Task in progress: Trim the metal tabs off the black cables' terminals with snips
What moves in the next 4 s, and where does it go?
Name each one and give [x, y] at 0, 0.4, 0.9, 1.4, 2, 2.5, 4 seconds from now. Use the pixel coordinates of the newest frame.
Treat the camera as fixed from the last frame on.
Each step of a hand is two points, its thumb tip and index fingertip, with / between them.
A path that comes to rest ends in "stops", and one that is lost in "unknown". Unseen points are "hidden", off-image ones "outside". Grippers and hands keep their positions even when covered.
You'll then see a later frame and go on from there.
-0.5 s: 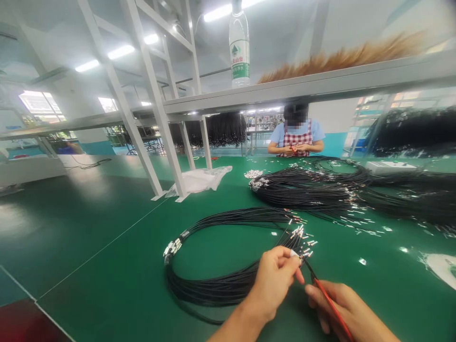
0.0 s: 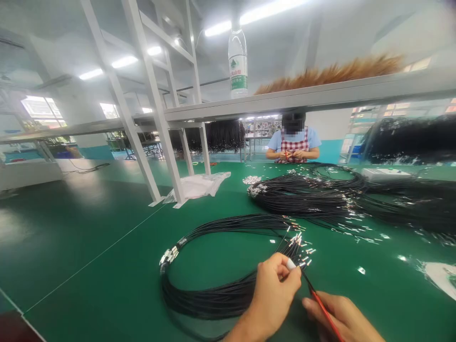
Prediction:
red-handled snips: [318, 301] [318, 301] [318, 301] [337, 289] [326, 311] [333, 318] [340, 289]
black cable with metal terminals: [188, 332] [189, 328] [188, 332] [192, 332] outside outside hidden
left hand: [301, 269]/[297, 277] [300, 272]/[300, 274] [298, 271]/[300, 280] [306, 269]/[301, 275] [314, 313]/[312, 316] [315, 327]/[313, 323] [311, 284]/[301, 263]

